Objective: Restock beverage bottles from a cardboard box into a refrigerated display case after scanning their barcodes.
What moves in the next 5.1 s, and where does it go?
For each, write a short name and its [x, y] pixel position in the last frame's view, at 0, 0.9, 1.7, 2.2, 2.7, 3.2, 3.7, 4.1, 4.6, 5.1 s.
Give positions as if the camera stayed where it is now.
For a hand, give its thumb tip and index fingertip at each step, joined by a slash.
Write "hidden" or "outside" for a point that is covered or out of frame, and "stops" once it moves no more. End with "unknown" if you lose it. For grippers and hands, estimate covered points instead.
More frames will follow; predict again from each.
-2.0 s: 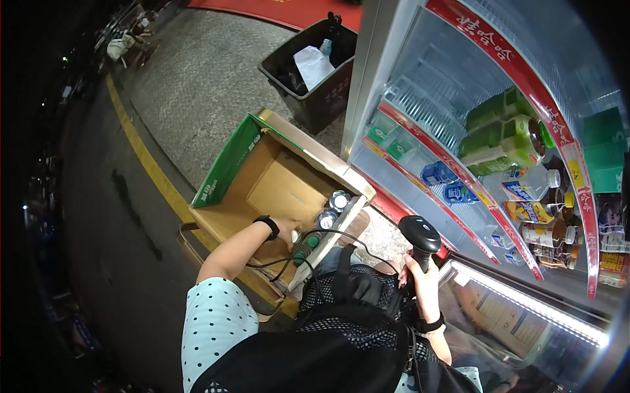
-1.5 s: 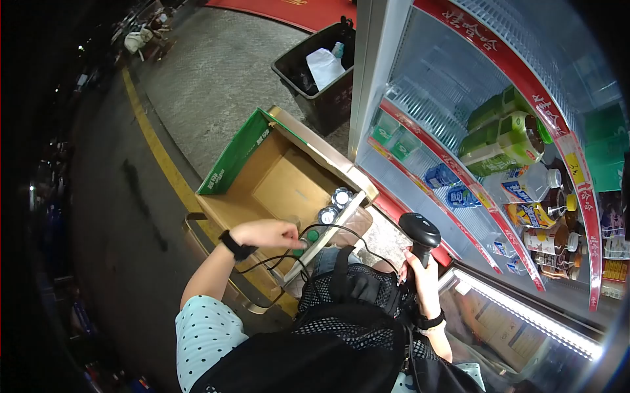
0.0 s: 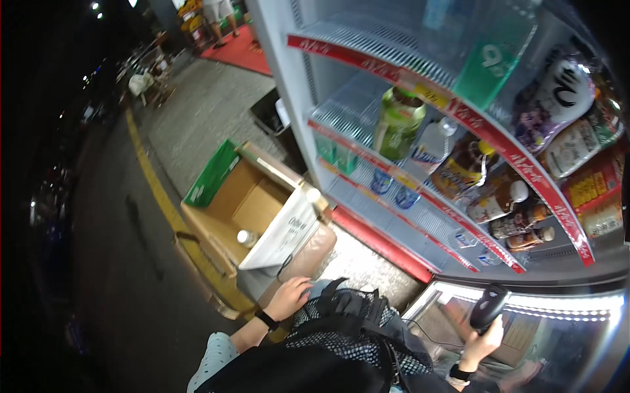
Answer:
black barcode scanner: [488, 309] [411, 322] [377, 240] [295, 187] [301, 198] [366, 228] [358, 235] [360, 243] [359, 239] [404, 245]
clear water bottle with blue label: [439, 14] [439, 14] [250, 56] [225, 135] [242, 163] [250, 205] [268, 222] [264, 228] stops
left hand: [307, 297]/[312, 287] [484, 1]/outside [214, 45]/[203, 3] [217, 142]/[207, 92] [245, 171]/[239, 141] [255, 205]/[242, 192] [272, 231]/[267, 213] [250, 251]/[252, 240] [257, 248]/[256, 247] [274, 156]/[270, 158]
right hand: [482, 328]/[500, 313] [407, 344]/[418, 334] [364, 246]/[381, 223] [283, 204]/[290, 175] [296, 211]/[306, 192] [359, 232]/[369, 225] [352, 242]/[360, 233] [352, 250]/[362, 241] [351, 247]/[361, 237] [394, 254]/[409, 242]

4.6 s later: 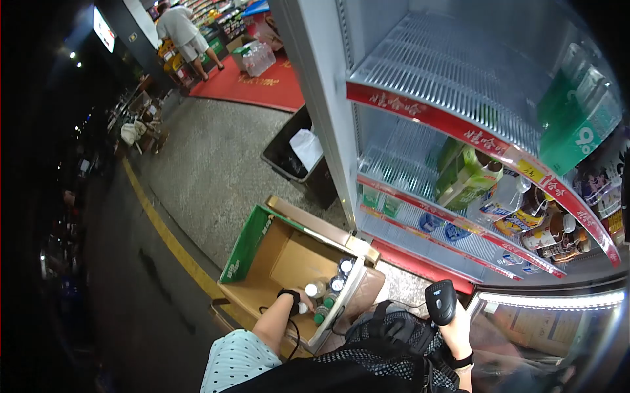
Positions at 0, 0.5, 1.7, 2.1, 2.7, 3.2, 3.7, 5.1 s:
black barcode scanner: [441, 302] [486, 300] [517, 318] [507, 317] [495, 301] [476, 299] [476, 300] [526, 283]
clear white-capped water bottle: [304, 307] [319, 309] stops
green-label 9.0 soda bottle: [581, 123] [581, 123] [531, 333] [489, 344] [361, 253] [298, 249] [324, 269] hidden
left hand: [314, 313]/[310, 309] [348, 243]/[340, 242] [524, 364]/[566, 303] [481, 379]/[506, 314] [384, 268]/[316, 230] [310, 255]/[293, 239] [328, 280]/[322, 259] [567, 230]/[574, 177]
right hand: [436, 311]/[443, 298] [480, 311]/[489, 295] [503, 336]/[511, 308] [499, 336]/[492, 328] [486, 314]/[477, 304] [474, 305]/[462, 299] [474, 303]/[466, 299] [525, 289]/[513, 280]

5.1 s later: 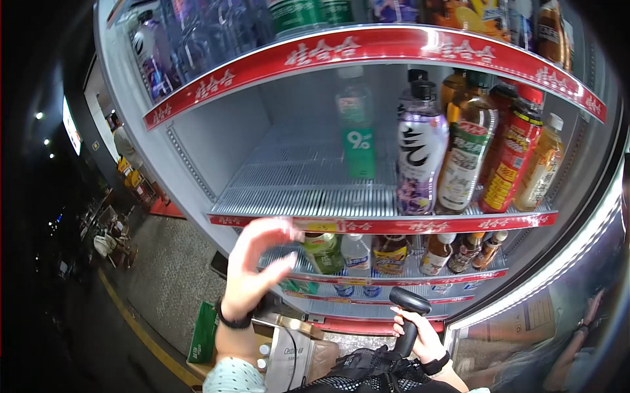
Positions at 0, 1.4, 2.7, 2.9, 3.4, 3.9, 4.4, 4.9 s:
black barcode scanner: [409, 308] [375, 313] [337, 328] [346, 332] [368, 339] [393, 335] [434, 330] [465, 330]
green-label 9.0 soda bottle: [356, 126] [237, 258] [254, 331] [258, 332] [274, 335] stops
purple-and-white drink bottle with black cap: [420, 152] [420, 152] [420, 152] [420, 152] [420, 152] [420, 152] [420, 152] [407, 151]
left hand: [296, 260]/[284, 224] [233, 275]/[182, 235] [264, 336]/[248, 323] [268, 336]/[252, 324] [280, 342]/[271, 332] [272, 346]/[266, 339] [294, 302]/[290, 300] [442, 173]/[402, 148]
right hand: [406, 313]/[395, 310] [370, 334]/[365, 334] [336, 331]/[328, 332] [346, 335]/[338, 335] [367, 341]/[358, 342] [391, 338]/[380, 338] [430, 337]/[418, 333] [455, 341]/[453, 335]

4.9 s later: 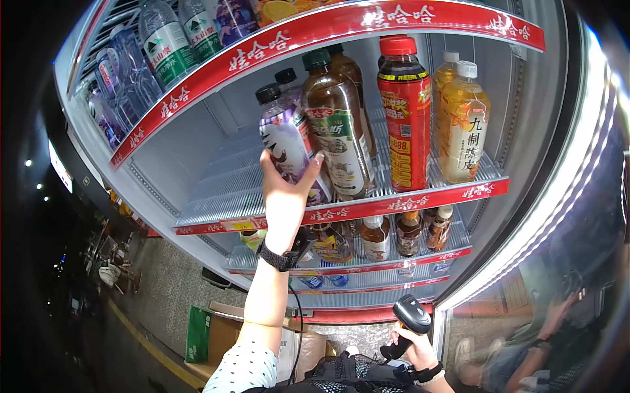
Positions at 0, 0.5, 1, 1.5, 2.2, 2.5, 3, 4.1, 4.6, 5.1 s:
black barcode scanner: [411, 317] [405, 308] [338, 310] [291, 313] [277, 320] [289, 328] [302, 335] [342, 324] [366, 332] [356, 324]
purple-and-white drink bottle with black cap: [290, 147] [212, 224] [216, 299] [213, 315] [217, 335] [238, 356] [246, 359] [239, 364] [239, 364] hidden
left hand: [316, 162]/[279, 147] [229, 228]/[198, 203] [232, 300]/[208, 277] [225, 315]/[213, 304] [223, 335]/[212, 328] [245, 358]/[235, 351] [247, 366]/[247, 357] [231, 350]/[226, 353] [325, 361]/[320, 358] [321, 326]/[322, 324]
right hand: [399, 330]/[399, 323] [394, 324]/[392, 316] [330, 330]/[326, 323] [288, 329]/[289, 328] [273, 333]/[276, 334] [282, 339]/[285, 340] [292, 345]/[296, 343] [335, 336]/[338, 329] [361, 341]/[361, 337] [355, 333]/[352, 329]

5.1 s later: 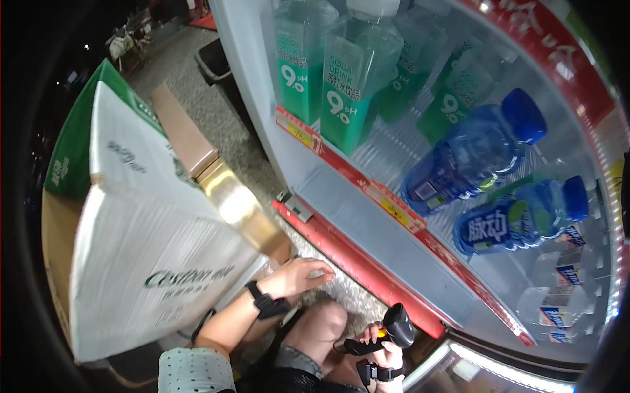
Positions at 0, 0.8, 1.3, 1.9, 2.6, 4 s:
black barcode scanner: [396, 328] [366, 296] [399, 287] [443, 317] [458, 303] [455, 305]
left hand: [326, 279]/[329, 274] [319, 283]/[329, 274] [325, 280]/[337, 269] stops
right hand: [383, 346]/[378, 330] [361, 313]/[357, 293] [381, 306]/[380, 276] [432, 300]/[450, 286] [468, 288]/[489, 284] [451, 287]/[489, 292]

